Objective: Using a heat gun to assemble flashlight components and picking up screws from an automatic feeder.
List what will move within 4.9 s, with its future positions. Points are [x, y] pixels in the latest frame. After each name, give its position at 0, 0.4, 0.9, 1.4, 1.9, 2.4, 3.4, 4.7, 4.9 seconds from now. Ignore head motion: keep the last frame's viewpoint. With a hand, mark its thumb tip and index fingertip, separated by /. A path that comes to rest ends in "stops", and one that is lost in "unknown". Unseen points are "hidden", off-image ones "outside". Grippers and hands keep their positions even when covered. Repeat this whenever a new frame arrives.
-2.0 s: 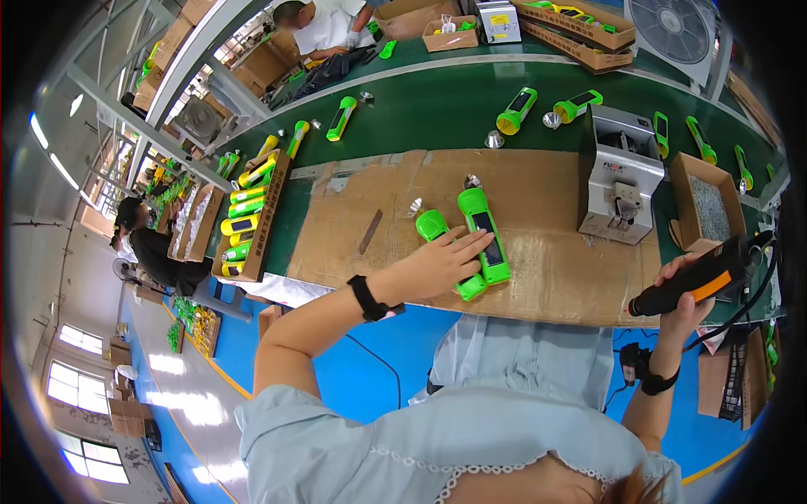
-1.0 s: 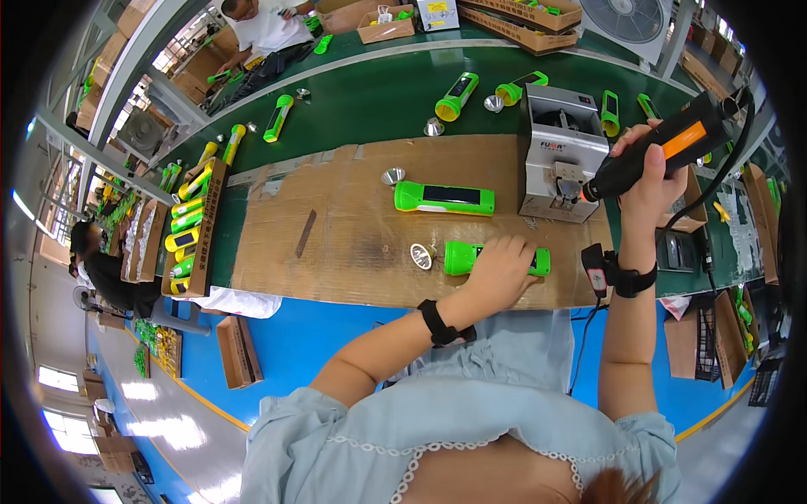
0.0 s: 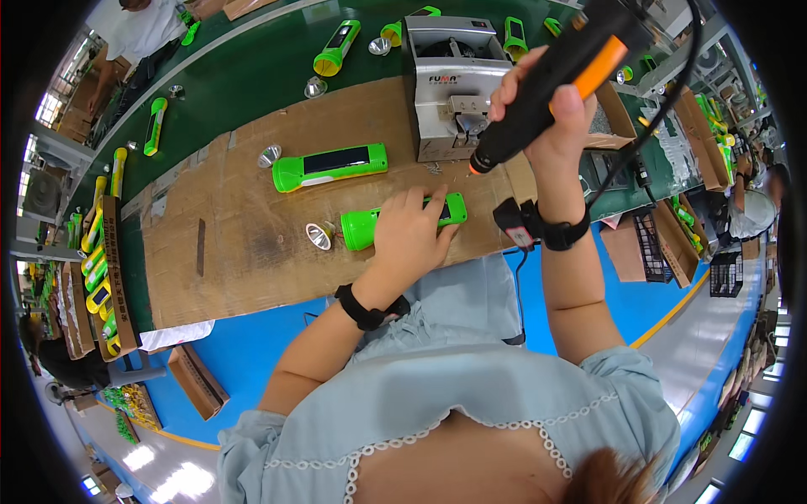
black and orange electric screwdriver: [557, 82] [584, 195] [556, 183] [584, 155] [546, 43] [555, 118] [530, 120] [493, 164] [477, 165]
left hand: [453, 226]/[445, 189] [452, 226]/[442, 187] [454, 226]/[442, 186] [454, 226]/[443, 189] [455, 226]/[442, 189] [454, 224]/[442, 188] [454, 223]/[442, 191] [405, 233]/[390, 199] [405, 236]/[390, 204]
right hand: [559, 86]/[521, 64] [578, 244]/[551, 157] [532, 227]/[514, 157] [584, 199]/[541, 122] [516, 30]/[518, 29] [551, 143]/[523, 91] [542, 147]/[505, 100] [484, 223]/[449, 123] [449, 213]/[431, 131]

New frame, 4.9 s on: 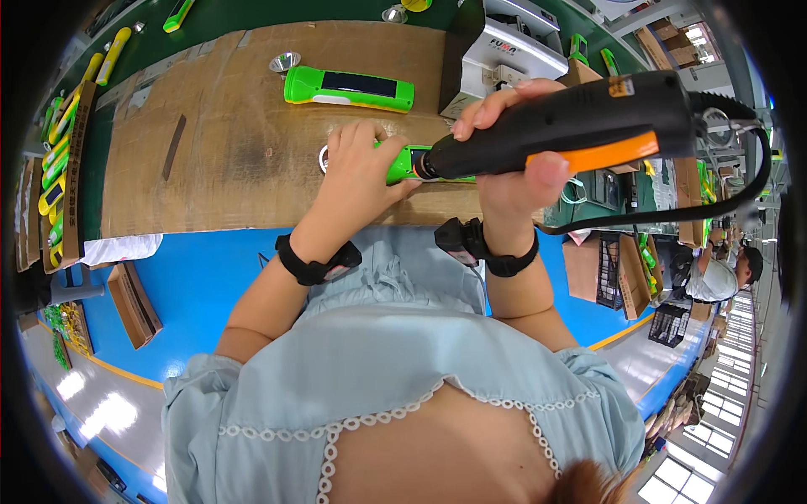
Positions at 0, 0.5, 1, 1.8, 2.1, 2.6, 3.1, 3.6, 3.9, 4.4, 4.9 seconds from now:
black and orange electric screwdriver: [565, 129] [525, 107] [615, 134] [575, 67] [596, 85] [558, 86] [539, 85] [525, 69] [505, 74] [692, 164] [580, 127]
green solar flashlight: [406, 163] [407, 159] [428, 163] [427, 161] [423, 162] [423, 165] [419, 174] [418, 166] [411, 161] [408, 177] outside
left hand: [410, 183]/[407, 145] [412, 177]/[408, 141] [409, 181]/[406, 144] [408, 181]/[405, 143] [411, 181]/[409, 144] [407, 189]/[406, 145] [402, 198]/[408, 158] [407, 188]/[407, 145] [407, 186]/[408, 141] [366, 209]/[369, 161] outside
right hand: [537, 158]/[517, 81] [503, 123]/[474, 69] [725, 227]/[663, 77] [624, 26]/[602, 32] [655, 80]/[609, 48] [629, 114]/[534, 46] [579, 91]/[501, 48] [489, 80]/[475, 53] [441, 104]/[453, 63] [705, 220]/[652, 113] [535, 143]/[558, 111]

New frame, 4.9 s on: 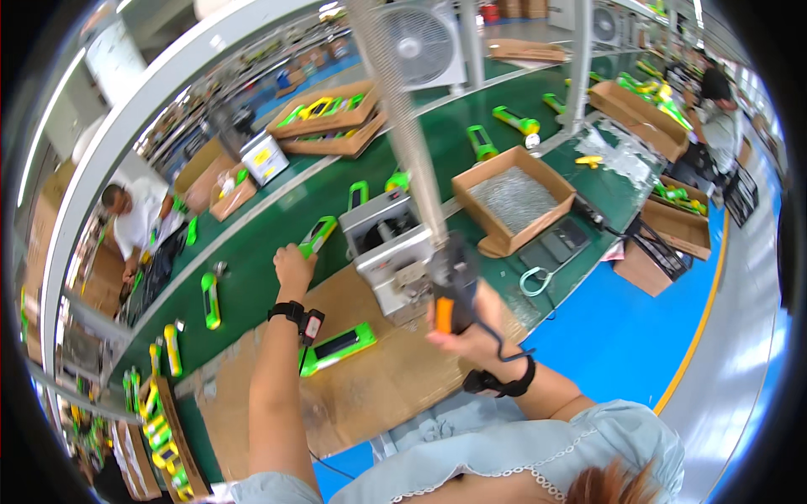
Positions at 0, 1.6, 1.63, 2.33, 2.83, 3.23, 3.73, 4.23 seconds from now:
black and orange electric screwdriver: [454, 287] [427, 247] [431, 257] [440, 311] [431, 316] [419, 322] [457, 267] [425, 229]
green solar flashlight: [315, 237] [316, 281] stops
green solar flashlight: [338, 348] [372, 388] [373, 386] [379, 382] [380, 383] [382, 380] stops
left hand: [314, 255]/[296, 248] [374, 396]/[371, 373] [375, 395]/[371, 372] [420, 371]/[408, 352] [421, 372]/[406, 350] [423, 368]/[407, 348] stops
right hand: [423, 339]/[434, 290] [416, 255]/[406, 232] [424, 263]/[410, 238] [426, 360]/[413, 298] [414, 362]/[409, 307] [405, 355]/[399, 320] [451, 262]/[446, 220] [403, 217]/[411, 205]

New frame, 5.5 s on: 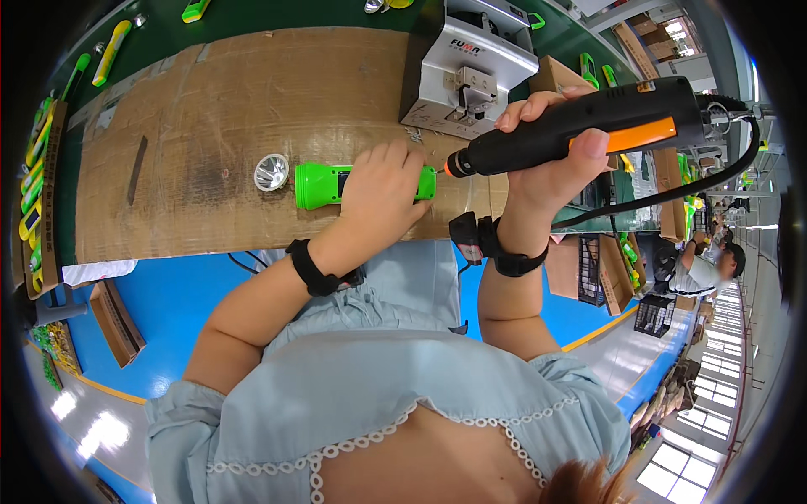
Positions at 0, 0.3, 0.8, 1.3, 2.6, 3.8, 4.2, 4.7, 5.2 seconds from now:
black and orange electric screwdriver: [574, 129] [556, 116] [536, 113] [611, 85] [542, 166] [616, 82] [590, 66] [564, 114] [548, 108]
green solar flashlight: [366, 185] [365, 186] [365, 181] [366, 183] [407, 186] stops
left hand: [425, 199]/[424, 165] [426, 203]/[424, 166] [425, 198]/[421, 164] [429, 196]/[428, 164] [405, 209]/[398, 174] [385, 210]/[393, 171] [378, 205]/[389, 165] [367, 211]/[395, 168] [371, 209]/[393, 164]
right hand: [592, 134]/[567, 90] [558, 119]/[535, 83] [527, 126]/[506, 89] [615, 61]/[619, 50] [510, 204]/[514, 115] [618, 64]/[611, 52] [592, 41]/[574, 40] [582, 132]/[529, 73] [553, 126]/[512, 70]

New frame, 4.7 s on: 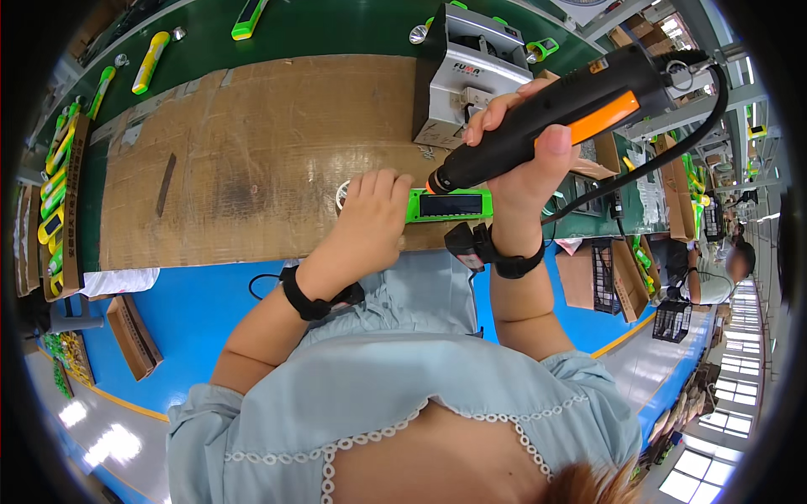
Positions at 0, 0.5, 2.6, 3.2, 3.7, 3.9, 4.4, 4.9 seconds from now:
black and orange electric screwdriver: [549, 120] [534, 116] [527, 94] [520, 98] [567, 98] [591, 118] [579, 130] [553, 126]
green solar flashlight: [426, 205] [420, 203] [394, 16] stops
green and yellow flashlight: [250, 16] [250, 16] [250, 16] [142, 63] [211, 61] [258, 87] [269, 86] [215, 59]
yellow and green flashlight: [151, 62] [151, 62] [151, 62] [159, 35] [240, 75] [307, 116] [389, 131] [390, 88]
left hand: [386, 222]/[410, 182] [389, 221]/[408, 179] [334, 11]/[306, 7] [161, 55]/[153, 68] [176, 96]/[211, 99] [214, 120]/[243, 138] [210, 131]/[255, 176] [160, 139]/[229, 171]
right hand: [562, 132]/[518, 88] [537, 130]/[504, 87] [508, 120]/[497, 78] [508, 125]/[506, 86] [545, 108]/[545, 76] [574, 121]/[570, 86] [547, 129]/[552, 107] [513, 135]/[525, 103]

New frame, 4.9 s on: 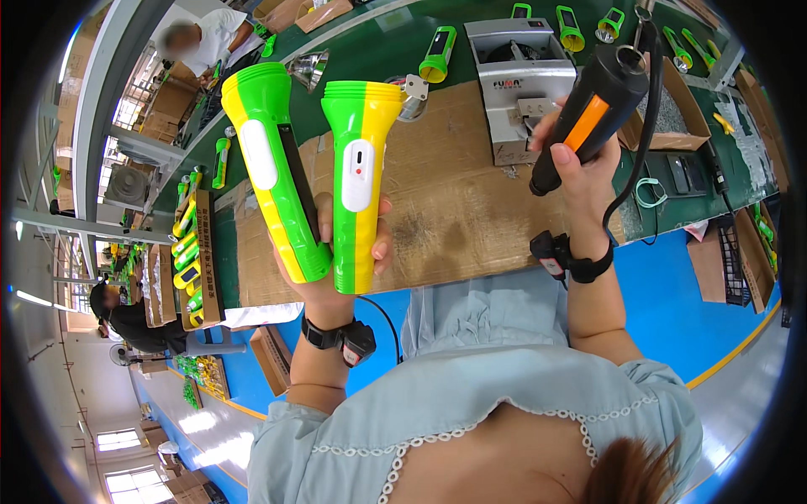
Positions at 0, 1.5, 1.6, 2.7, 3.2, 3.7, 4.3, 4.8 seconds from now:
green and yellow flashlight: [277, 170] [342, 182] [346, 181] [400, 189] [224, 186] [352, 181] [379, 231] [392, 212]
yellow and green flashlight: [359, 183] [398, 244] [398, 245] [428, 177] [446, 182] [428, 162] stops
left hand: [265, 223]/[321, 235] [304, 227]/[358, 244] [309, 224]/[372, 241] [419, 218]/[403, 208] [226, 220]/[218, 188] [359, 249]/[329, 180] [259, 292]/[395, 212] [310, 330]/[425, 241]
right hand: [547, 143]/[562, 99] [480, 267]/[385, 233] [484, 263]/[390, 232] [407, 187]/[444, 160] [431, 193]/[459, 169] [383, 235]/[387, 177] [370, 271]/[376, 208] [386, 287]/[393, 210]

